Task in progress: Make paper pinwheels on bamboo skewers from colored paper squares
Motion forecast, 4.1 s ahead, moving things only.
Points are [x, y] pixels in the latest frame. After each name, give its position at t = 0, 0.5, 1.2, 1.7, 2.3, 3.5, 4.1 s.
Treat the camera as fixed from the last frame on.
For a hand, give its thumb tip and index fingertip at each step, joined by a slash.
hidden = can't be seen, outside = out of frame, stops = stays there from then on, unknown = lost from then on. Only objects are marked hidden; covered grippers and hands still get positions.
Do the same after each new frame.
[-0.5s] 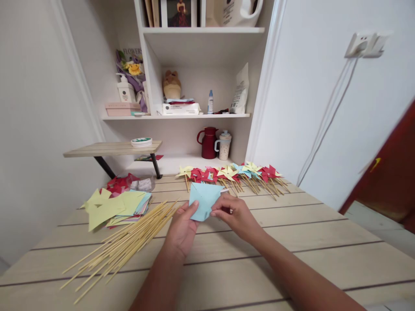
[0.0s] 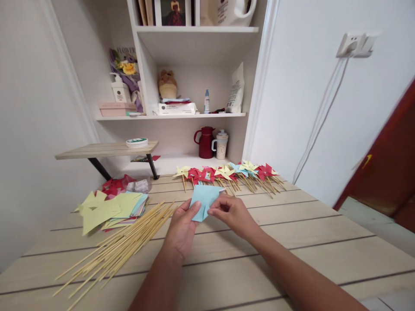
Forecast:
light blue paper square: [205, 200] [204, 200] [202, 200] [215, 204] [214, 208] stops
left hand: [203, 202]/[204, 194] [204, 202]/[205, 196] [207, 205]/[196, 192] [212, 210]/[207, 194] [213, 210]/[201, 187] [210, 205]/[208, 206] [210, 206]/[211, 207]
right hand: [208, 211]/[213, 215] [209, 209]/[213, 215] [208, 210]/[211, 212] [211, 216]/[224, 171] [210, 211]/[216, 210] [215, 199]/[212, 206] [211, 206]/[211, 209]

